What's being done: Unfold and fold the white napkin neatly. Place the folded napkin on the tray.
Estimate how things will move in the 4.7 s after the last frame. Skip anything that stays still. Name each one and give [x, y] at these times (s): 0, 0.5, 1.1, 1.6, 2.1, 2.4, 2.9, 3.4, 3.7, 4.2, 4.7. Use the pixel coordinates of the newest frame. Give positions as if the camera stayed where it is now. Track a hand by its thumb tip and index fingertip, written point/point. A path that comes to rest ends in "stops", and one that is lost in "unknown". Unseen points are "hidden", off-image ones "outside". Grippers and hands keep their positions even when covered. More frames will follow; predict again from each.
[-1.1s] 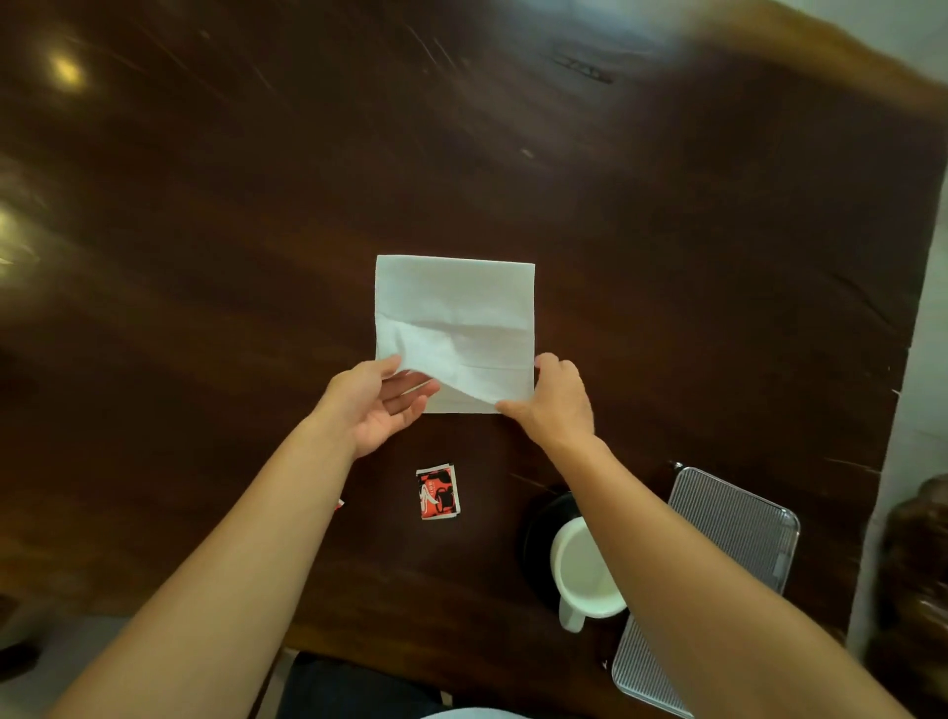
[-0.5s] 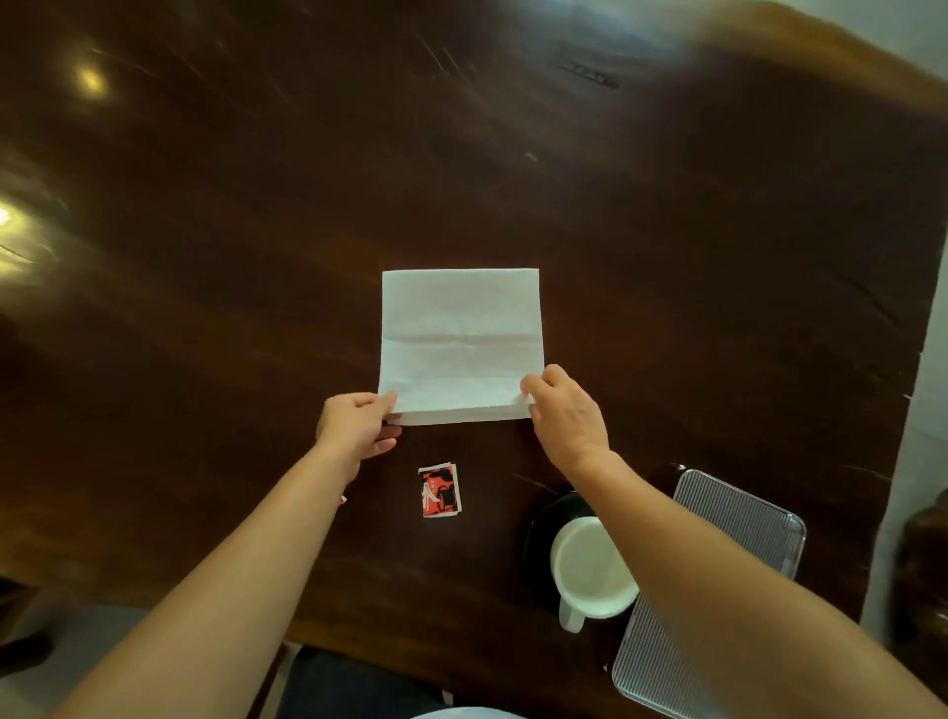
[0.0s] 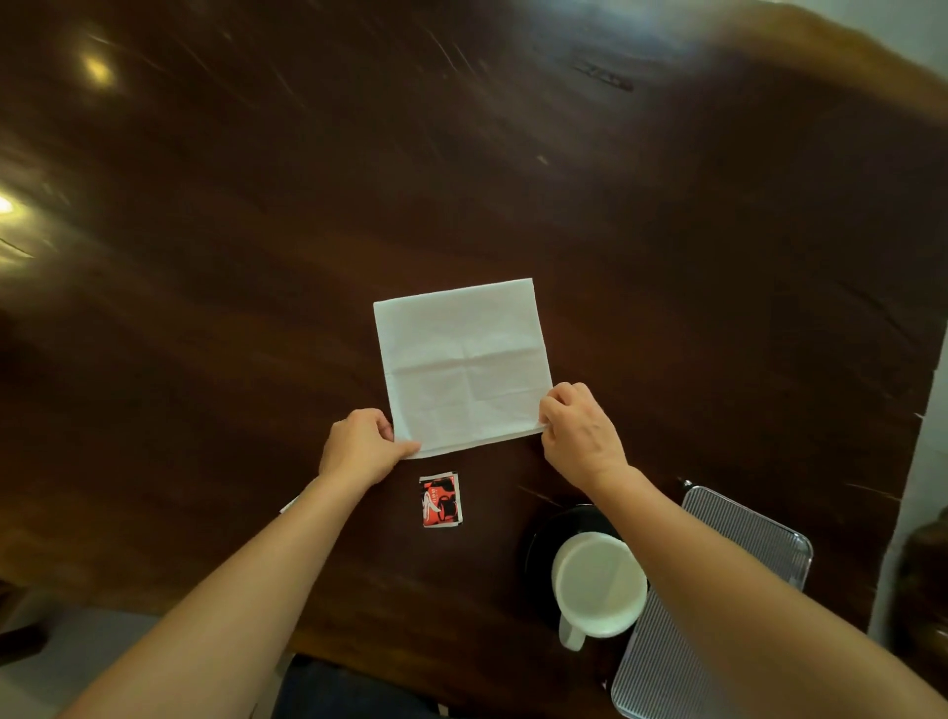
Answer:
white napkin: [462, 366] [469, 370] [470, 384] [480, 460] [512, 524] [480, 518] [514, 560] [624, 608] [692, 617] [727, 552] [746, 559]
left hand: [421, 444]/[389, 445] [414, 388]/[401, 350] [410, 384]/[398, 381] [375, 405]/[447, 439] [457, 575]/[477, 523] [480, 575]/[512, 521] [461, 600]/[511, 567] [649, 650]/[634, 618] [712, 614]/[687, 623] [709, 574]/[718, 545] [718, 579]/[719, 557]
right hand: [552, 422]/[547, 427] [530, 370]/[527, 338] [547, 366]/[539, 373] [584, 396]/[571, 405] [604, 514]/[574, 502] [521, 620]/[520, 525] [618, 643]/[655, 558] [701, 637]/[687, 623] [782, 643]/[763, 637] [759, 601]/[771, 575] [785, 624]/[772, 590]

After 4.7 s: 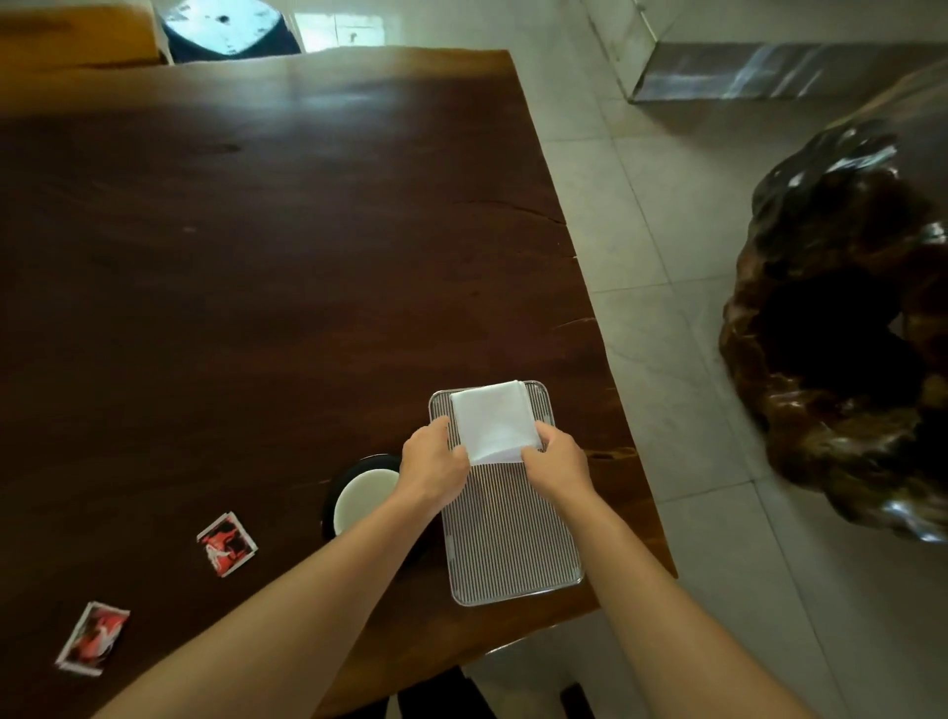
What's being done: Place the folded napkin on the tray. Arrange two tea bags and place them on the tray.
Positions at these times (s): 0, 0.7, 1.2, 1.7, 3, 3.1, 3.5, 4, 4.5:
red and black tea bag: [227, 544] [227, 544] [222, 544] [259, 531] [239, 623] [243, 617] [249, 610] [385, 587] [549, 530]
red and black tea bag: [93, 637] [93, 631] [94, 627] [132, 615] [197, 641] [192, 637] [208, 624] [344, 600] [494, 545]
left hand: [454, 447]/[459, 432] [118, 557]/[144, 539] [55, 656]/[60, 637] [125, 632]/[89, 611] [185, 638]/[226, 630] [178, 659]/[220, 637] [188, 658]/[222, 630] [354, 617]/[357, 588] [513, 551]/[513, 539]
right hand: [529, 447]/[516, 431] [238, 534]/[246, 506] [193, 552]/[207, 532] [215, 564]/[241, 526] [170, 634]/[174, 615] [171, 635]/[180, 602] [187, 659]/[203, 622] [361, 620]/[365, 599] [578, 556]/[568, 536]

